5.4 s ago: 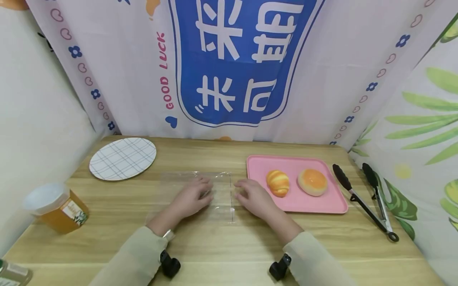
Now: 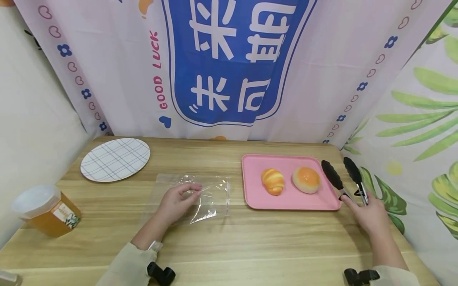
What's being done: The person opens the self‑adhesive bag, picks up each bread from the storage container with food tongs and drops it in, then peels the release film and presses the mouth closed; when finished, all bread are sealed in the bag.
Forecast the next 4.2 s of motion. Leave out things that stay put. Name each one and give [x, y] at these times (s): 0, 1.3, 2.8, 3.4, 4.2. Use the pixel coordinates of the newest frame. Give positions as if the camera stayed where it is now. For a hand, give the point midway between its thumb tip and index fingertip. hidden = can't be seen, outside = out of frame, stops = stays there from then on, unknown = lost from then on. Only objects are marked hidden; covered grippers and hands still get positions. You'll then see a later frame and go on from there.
round orange-topped bun: [306, 180] [306, 180] [233, 199] [215, 200] [212, 200]
black and steel food tongs: [355, 195] [335, 203] [268, 202] [248, 201] [244, 201]
left hand: [195, 192] [195, 191] [199, 194] [202, 195] [204, 189]
right hand: [348, 193] [329, 201] [265, 204] [244, 202] [240, 203]

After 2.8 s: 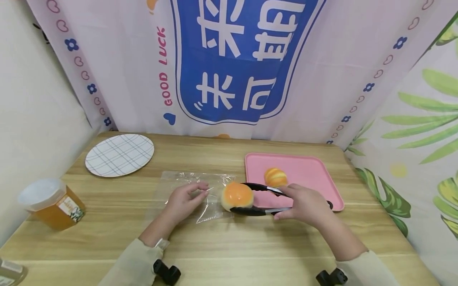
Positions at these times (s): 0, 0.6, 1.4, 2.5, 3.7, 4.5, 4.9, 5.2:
round orange-topped bun: [237, 197] [218, 198] [215, 198] [211, 197] hidden [182, 196] stops
black and steel food tongs: [273, 201] [253, 199] [249, 200] [241, 200] [231, 202] [227, 202] [221, 201] [220, 200]
left hand: [202, 191] [206, 192] [208, 187] [209, 192] [215, 192] stops
right hand: [269, 203] [248, 201] [243, 202] [236, 200] [224, 203] [223, 205] [217, 205] [216, 203]

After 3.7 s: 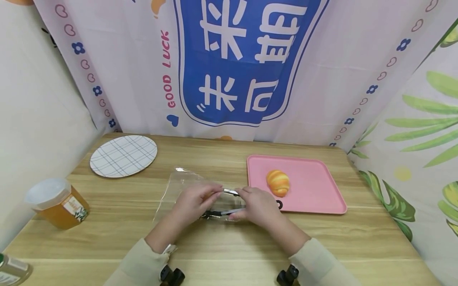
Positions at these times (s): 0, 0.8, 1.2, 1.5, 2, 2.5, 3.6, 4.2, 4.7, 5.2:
striped croissant: [278, 183] [278, 183] [278, 183] [278, 183] [278, 183] [278, 183] [278, 183] [274, 180] [254, 192] [238, 199]
black and steel food tongs: [233, 203] [228, 203] [223, 202] [222, 201] [233, 198] [256, 197] [312, 194] [311, 194] [295, 201] [279, 201]
left hand: [216, 193] [215, 195] [216, 196] [214, 194] [211, 192] stops
right hand: [226, 205] [225, 206] [219, 206] [218, 204] [227, 201] [253, 200] [309, 196] [307, 198] [292, 205] [275, 207]

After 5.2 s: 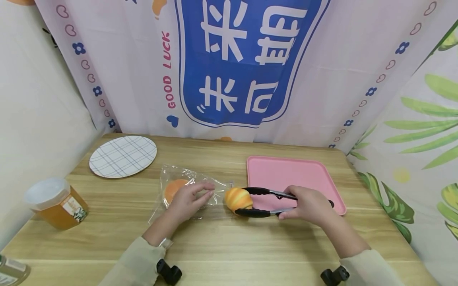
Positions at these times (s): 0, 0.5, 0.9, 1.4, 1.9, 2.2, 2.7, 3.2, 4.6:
striped croissant: [238, 199] [235, 198] [234, 194] [233, 187] [232, 185] [232, 185] [231, 194] [227, 196] [216, 195]
black and steel food tongs: [278, 203] [271, 200] [269, 198] [267, 197] [267, 196] [268, 196] [267, 199] [263, 200] [245, 201]
left hand: [208, 191] [208, 192] [208, 192] [210, 192] [212, 187] [213, 187] [212, 183] [214, 187] [214, 187]
right hand: [275, 208] [268, 203] [267, 201] [265, 199] [264, 200] [265, 200] [265, 202] [261, 204] [243, 208]

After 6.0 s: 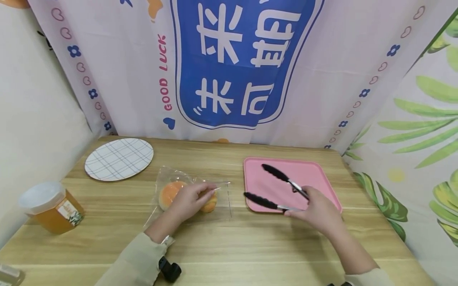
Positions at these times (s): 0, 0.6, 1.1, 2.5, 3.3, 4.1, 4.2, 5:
clear self-adhesive plastic bag: [190, 197] [190, 197] [190, 196] [191, 197] [191, 197] [194, 196] [194, 196] [202, 194]
round orange-topped bun: [173, 195] [173, 195] [173, 195] [173, 195] [173, 195] [173, 195] [173, 195] [191, 203]
striped croissant: [208, 202] [208, 202] [208, 202] [210, 199] [210, 199] [207, 195] [207, 195] [211, 188]
black and steel food tongs: [288, 197] [348, 196] [360, 200] stops
left hand: [210, 190] [210, 190] [210, 191] [211, 185] [211, 184] [206, 163] [208, 167] [203, 164]
right hand: [286, 200] [342, 192] [356, 196] [254, 201] [216, 213] [215, 210] [215, 210] [224, 200]

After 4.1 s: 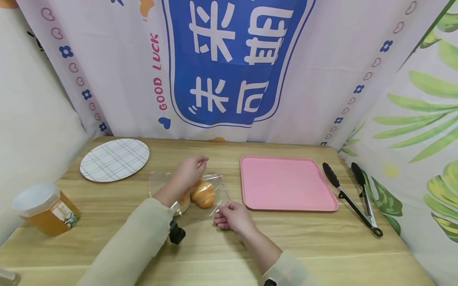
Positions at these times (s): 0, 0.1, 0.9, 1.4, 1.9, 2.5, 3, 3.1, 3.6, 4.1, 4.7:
clear self-adhesive plastic bag: [190, 195] [190, 195] [198, 193] [214, 182] [218, 174] [218, 178] [219, 179] stops
round orange-topped bun: [180, 202] [180, 202] [182, 202] [200, 202] [205, 194] [206, 195] [205, 197] [206, 197] [201, 199] [200, 202] [202, 202]
striped croissant: [203, 194] [203, 194] [207, 187] [219, 173] [219, 173] [219, 174] [220, 177] [220, 178] [218, 180] [213, 186] [214, 187]
left hand: [202, 162] [204, 166] [199, 163] [188, 157] [191, 157] [182, 165] [184, 165] [185, 164] [190, 163] [194, 165] [196, 166]
right hand: [212, 209] [212, 209] [220, 198] [241, 171] [243, 164] [247, 164] [248, 168] [248, 167] [218, 161] [195, 161] [198, 161]

